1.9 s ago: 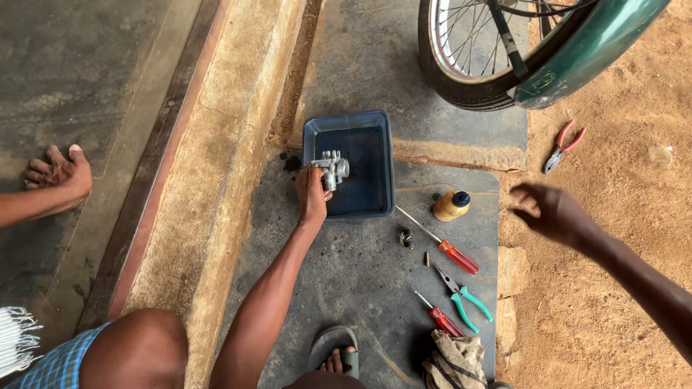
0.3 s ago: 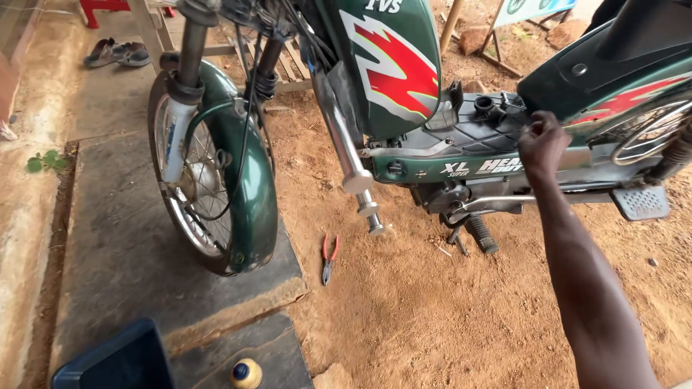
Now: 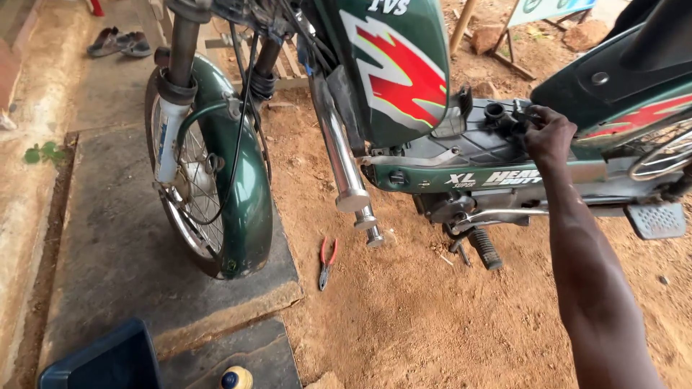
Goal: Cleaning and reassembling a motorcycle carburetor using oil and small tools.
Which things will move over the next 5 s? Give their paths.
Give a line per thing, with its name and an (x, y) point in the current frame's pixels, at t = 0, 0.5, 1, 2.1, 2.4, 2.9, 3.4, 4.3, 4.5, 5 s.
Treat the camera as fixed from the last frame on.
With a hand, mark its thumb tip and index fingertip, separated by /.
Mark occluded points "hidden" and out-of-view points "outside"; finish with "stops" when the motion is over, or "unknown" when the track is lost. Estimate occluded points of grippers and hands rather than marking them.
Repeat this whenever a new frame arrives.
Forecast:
silver carburetor body: hidden hidden (158, 362) (145, 359) (140, 364) (145, 363) (138, 369) stops
square metal float bowl: (534, 119) (558, 104) hidden (89, 371) (80, 364) (75, 375) (99, 363) (77, 378) (78, 382) (64, 387)
right hand: (528, 123)/(532, 106) (564, 117)/(555, 111) unknown

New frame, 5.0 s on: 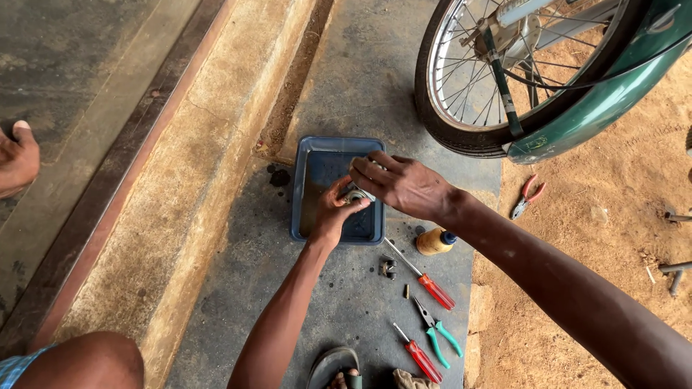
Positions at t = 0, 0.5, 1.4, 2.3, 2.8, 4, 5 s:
silver carburetor body: (357, 193) (340, 179) (327, 196) (324, 129) (317, 210) (317, 227) (323, 225)
square metal float bowl: (361, 169) (412, 163) (560, 275) (549, 279) (513, 292) (464, 265) (452, 273)
left hand: (365, 202)/(356, 180) (325, 171)/(348, 173) (314, 156)/(328, 177) (315, 112)/(335, 131) (307, 192)/(325, 205) (297, 212)/(321, 210) (307, 213)/(321, 203)
right hand: (382, 181)/(354, 168) (425, 170)/(412, 151) (557, 282)/(567, 253) (550, 297)/(569, 275) (510, 303)/(524, 288) (451, 274)/(472, 255) (443, 282)/(464, 265)

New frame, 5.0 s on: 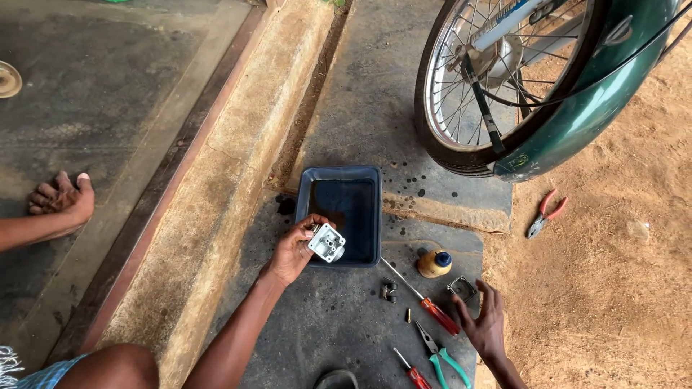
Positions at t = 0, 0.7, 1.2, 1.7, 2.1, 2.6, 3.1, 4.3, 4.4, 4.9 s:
silver carburetor body: (327, 243) (332, 228) (342, 221) (346, 220) (345, 221) (345, 219) (345, 221) (343, 219) (343, 217) (340, 212)
square metal float bowl: (462, 289) (454, 291) (448, 293) stops
yellow squeeze bottle with blue nozzle: (434, 264) (431, 266) (324, 244) (249, 231) (236, 232) (235, 231) (233, 227) (242, 218) (241, 216) (241, 194)
left hand: (311, 232)/(324, 223) (319, 220)/(323, 218) (330, 216)/(332, 210) (334, 218)/(335, 209) (332, 218)/(333, 210) (331, 219)/(333, 209) (332, 219)/(335, 209) (336, 219)/(336, 207) (338, 219)/(337, 206) (331, 195)/(336, 205)
right hand: (457, 298)/(478, 281) (428, 275)/(445, 251) (454, 236)/(434, 202) (390, 217)/(355, 198) (385, 220)/(353, 197) (387, 220)/(355, 195) (382, 219)/(353, 196) (376, 206)/(351, 197) (371, 206)/(351, 199) (353, 208)/(352, 197)

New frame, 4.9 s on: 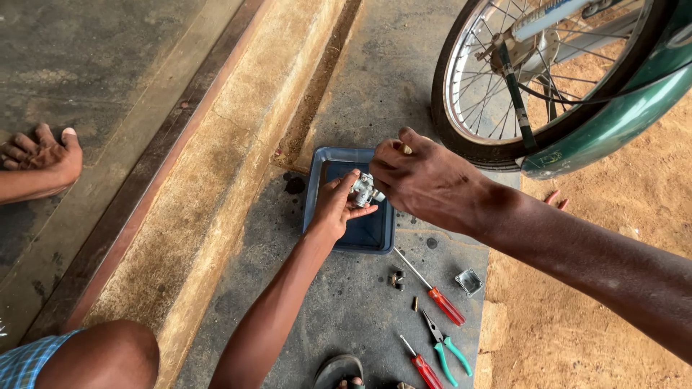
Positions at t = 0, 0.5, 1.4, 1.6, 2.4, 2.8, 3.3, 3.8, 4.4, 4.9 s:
silver carburetor body: (364, 190) (358, 186) (358, 183) (356, 182) (364, 186) (363, 186) (362, 187) (353, 177) (357, 168) (350, 189)
yellow squeeze bottle with blue nozzle: (404, 153) (408, 154) (414, 155) (414, 158) (420, 145) (419, 147) (416, 153) (418, 160) (434, 163) (574, 187)
left hand: (358, 172)/(360, 183) (348, 173)/(355, 180) (342, 168)/(352, 173) (340, 168)/(354, 173) (346, 178)/(366, 180) (346, 177)/(366, 180) (344, 173)/(367, 179) (342, 161)/(353, 163) (355, 153)/(353, 145) (350, 167)/(345, 170)
right hand: (405, 187)/(405, 175) (404, 185)/(405, 174) (409, 185)/(409, 175) (408, 186)/(407, 176) (410, 178)/(408, 169) (409, 180)/(408, 171) (407, 186)/(402, 175) (412, 191)/(408, 177) (460, 168)/(432, 154) (571, 211)/(596, 159)

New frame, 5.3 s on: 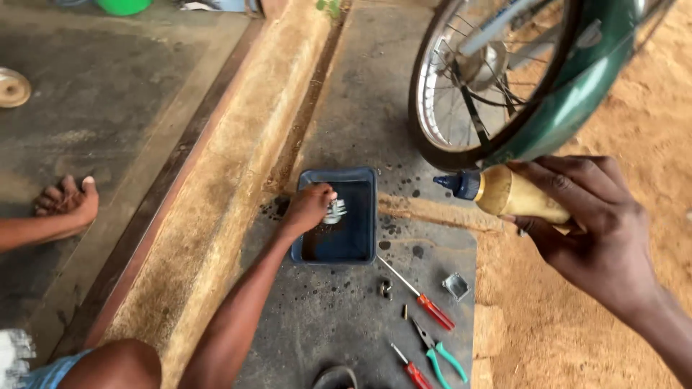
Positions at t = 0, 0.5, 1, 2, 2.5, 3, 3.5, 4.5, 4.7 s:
silver carburetor body: (334, 210) (371, 209) (406, 196) (409, 199) (411, 209) (421, 202) (422, 199) (366, 188) (351, 191)
yellow squeeze bottle with blue nozzle: (512, 192) (517, 194) (498, 206) (458, 200) (433, 197) (441, 201) (439, 200) (422, 190) (416, 188)
left hand: (333, 193)/(325, 192) (358, 209)/(368, 208) (396, 199)/(395, 199) (418, 212)/(409, 195) (423, 215)/(409, 190) (429, 213)/(420, 187) (425, 210)/(417, 186) (354, 188)/(359, 188) (341, 191)/(344, 191)
right hand: (526, 221)/(521, 162) (527, 224)/(524, 167) (516, 221)/(491, 186) (479, 212)/(449, 189) (464, 202)/(443, 193) (475, 206)/(448, 196) (462, 210)/(441, 197) (453, 197)/(409, 176) (451, 196)/(404, 179)

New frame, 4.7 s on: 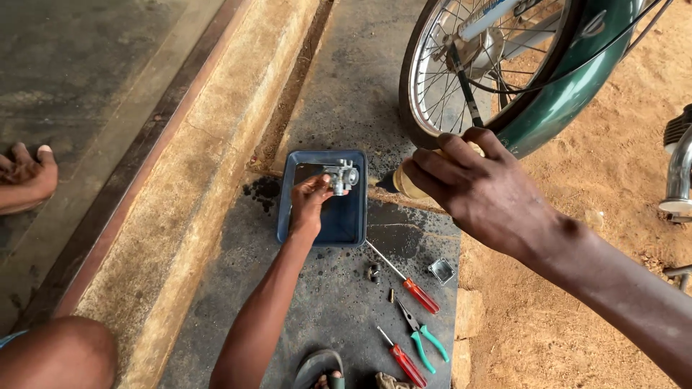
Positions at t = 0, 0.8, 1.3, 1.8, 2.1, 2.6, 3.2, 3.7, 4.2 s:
silver carburetor body: (341, 177) (327, 178) (323, 178) (334, 183) (343, 185) (341, 182) (341, 183) (330, 185) (320, 200)
yellow squeeze bottle with blue nozzle: (417, 177) (399, 167) (399, 177) (366, 179) (368, 174) (358, 178) (344, 173) (341, 172) (333, 181)
left hand: (330, 177)/(333, 177) (313, 181)/(305, 182) (308, 182)/(302, 188) (335, 191)/(316, 179) (343, 192)/(321, 175) (347, 192)/(323, 175) (342, 192)/(319, 175) (319, 186)/(326, 189) (307, 194)/(314, 193)
right hand: (452, 187)/(407, 167) (423, 176)/(391, 147) (422, 185)/(391, 158) (398, 183)/(354, 167) (386, 185)/(360, 163) (374, 186)/(359, 171) (362, 179)/(346, 163) (361, 175)/(338, 160) (348, 184)/(332, 172)

